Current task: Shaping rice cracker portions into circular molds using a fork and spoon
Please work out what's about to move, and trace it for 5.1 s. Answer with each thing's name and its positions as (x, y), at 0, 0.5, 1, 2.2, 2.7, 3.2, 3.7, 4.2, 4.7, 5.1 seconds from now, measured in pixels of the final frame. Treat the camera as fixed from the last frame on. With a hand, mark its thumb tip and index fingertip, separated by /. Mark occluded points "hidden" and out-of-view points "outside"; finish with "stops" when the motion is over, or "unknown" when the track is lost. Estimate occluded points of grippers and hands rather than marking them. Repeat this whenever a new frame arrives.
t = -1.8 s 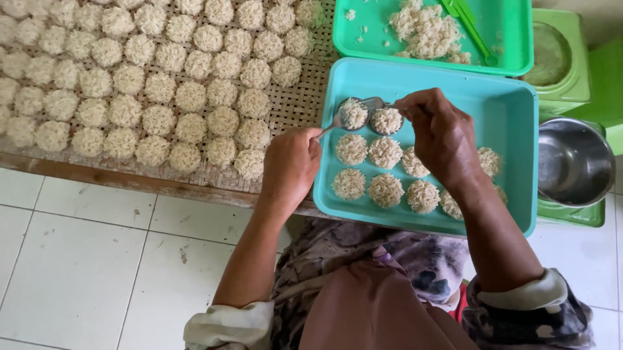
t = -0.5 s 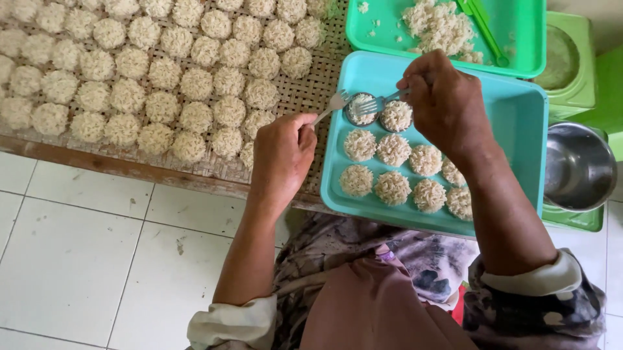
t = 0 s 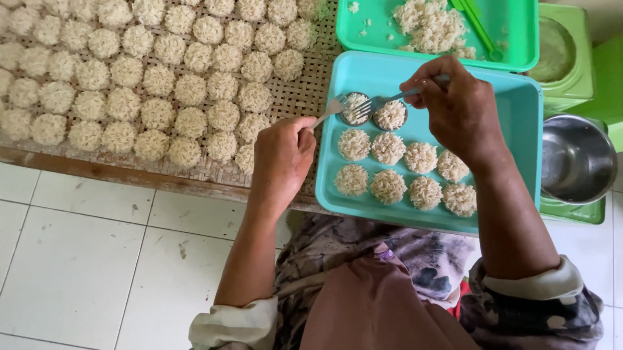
metal fork: (322, 118) (327, 119) (327, 120) (362, 131) (325, 121) (333, 115) (328, 125) (333, 120) stops
metal fork with patterned handle: (399, 96) (406, 106) (406, 102) (446, 119) (437, 117) (397, 105) (395, 110) (402, 112) (400, 89) (390, 96)
left hand: (314, 140)/(314, 122) (316, 143)/(317, 124) (315, 135)/(319, 128) (351, 150)/(352, 138) (312, 137)/(317, 128) (321, 129)/(326, 122) (316, 138)/(320, 130) (321, 135)/(324, 128) stops
right hand: (421, 82)/(419, 83) (427, 98)/(425, 96) (430, 92)/(419, 95) (466, 116)/(470, 113) (460, 113)/(450, 114) (416, 103)/(406, 101) (413, 110)/(404, 107) (418, 110)/(409, 110) (416, 87)/(407, 87) (401, 95)/(391, 92)

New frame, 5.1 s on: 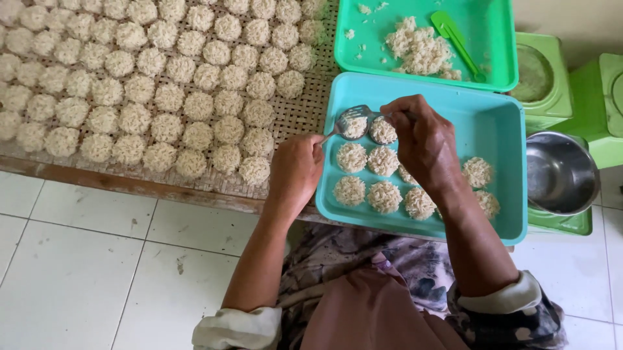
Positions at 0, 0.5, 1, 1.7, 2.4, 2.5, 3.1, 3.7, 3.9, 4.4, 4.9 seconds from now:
metal fork: (330, 135) (327, 135) (332, 138) (334, 132) (331, 130) (329, 131) (334, 129) (329, 130) (327, 129) (318, 126) (340, 120)
metal fork with patterned handle: (386, 114) (390, 121) (402, 116) (397, 119) (395, 120) (395, 120) (396, 116) (393, 117) (396, 117) (397, 104) (384, 96)
left hand: (317, 150)/(325, 143) (315, 148)/(320, 141) (318, 149)/(323, 142) (322, 144)/(326, 137) (318, 144)/(323, 137) (316, 145)/(320, 137) (324, 142)/(328, 136) (320, 143)/(325, 136) (318, 142)/(322, 135) (307, 141)/(313, 133) (328, 131)/(334, 128)
right hand: (396, 113)/(387, 110) (403, 121)/(392, 118) (418, 113)/(408, 112) (411, 120)/(401, 117) (412, 122)/(402, 119) (415, 122)/(403, 118) (417, 114)/(404, 112) (417, 114)/(405, 112) (421, 115)/(411, 113) (422, 101)/(409, 100) (418, 96)/(408, 98)

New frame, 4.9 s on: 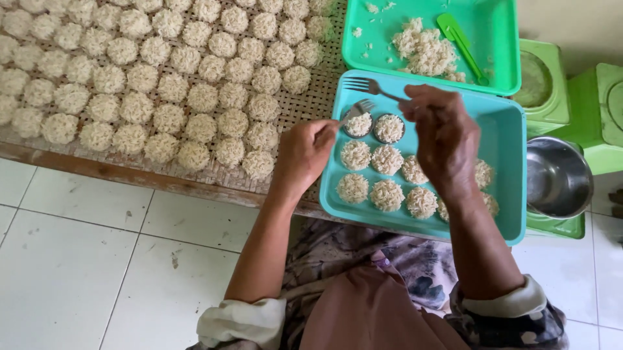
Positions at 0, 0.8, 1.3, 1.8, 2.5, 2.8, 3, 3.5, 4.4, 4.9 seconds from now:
metal fork: (344, 120) (315, 111) (334, 124) (338, 129) (338, 131) stops
metal fork with patterned handle: (391, 96) (301, 137) (311, 144) (313, 146) (314, 147) (317, 147) stops
dark ring mold: (357, 123) (357, 123) (344, 126) (411, 127) (409, 140) stops
left hand: (333, 130)/(338, 128) (310, 138)/(315, 147) (321, 150)/(324, 138) (323, 152)/(326, 142) (324, 154)/(327, 142) (326, 155)/(329, 143) stops
right hand: (424, 97)/(415, 99) (362, 109)/(347, 105) (354, 110)/(354, 106) (429, 114)/(423, 114) (436, 129)/(433, 131) (431, 157)/(424, 159) (424, 164)/(422, 163) (410, 131)/(414, 123) (425, 136)/(431, 125) (420, 169)/(418, 156)

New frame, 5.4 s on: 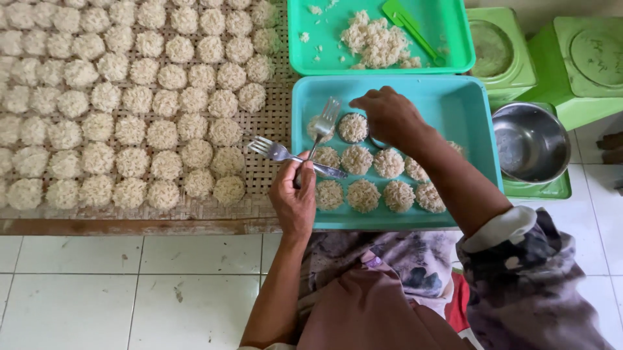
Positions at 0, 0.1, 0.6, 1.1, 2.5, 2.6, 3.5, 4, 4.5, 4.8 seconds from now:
gray metal ring mold: (353, 128) (353, 128) (354, 132) (418, 121) (414, 129) stops
right hand: (373, 115)/(356, 108) (367, 117)/(351, 114) (356, 121)/(354, 113) (425, 108)/(426, 109) (425, 115)/(422, 108) (431, 113)/(431, 103) (436, 159)/(434, 146) (518, 164)/(510, 149) (561, 150)/(572, 147) (615, 139)/(616, 134)

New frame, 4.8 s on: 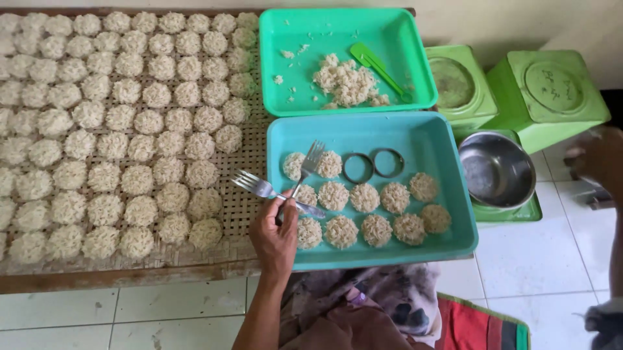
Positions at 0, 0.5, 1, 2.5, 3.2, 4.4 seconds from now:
clump of sticky rice: hidden hidden hidden (370, 47) (366, 154) (357, 163)
right hand: (571, 161)/(571, 157) (342, 85)/(320, 58) (333, 73)/(327, 67) (366, 48)/(372, 44) (376, 164)/(356, 150) (367, 151)/(365, 145)

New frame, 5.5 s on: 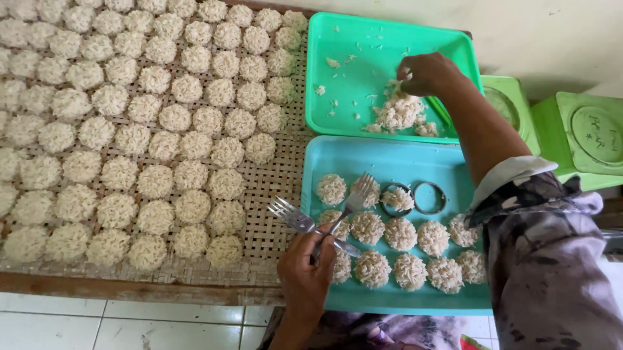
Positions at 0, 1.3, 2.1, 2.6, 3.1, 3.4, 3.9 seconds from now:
metal fork: (345, 214) (342, 218) (340, 220) (375, 217) (432, 236) (390, 216) (393, 216)
metal fork with patterned handle: (316, 230) (316, 232) (317, 234) (349, 231) (439, 244) (505, 233) (489, 234)
small clump of sticky rice: (399, 86) (426, 195) (426, 200) stops
left hand: (331, 242)/(331, 228) (328, 239)/(330, 227) (326, 242)/(328, 229) (362, 242)/(362, 227) (415, 261)/(413, 252) (377, 230)/(380, 217) (383, 224)/(387, 214)
right hand: (409, 87)/(403, 79) (448, 201)/(422, 185) (436, 193)/(436, 190) (423, 264)/(409, 236) (498, 261)/(492, 255) (536, 241)/(530, 239) (511, 243)/(510, 241)

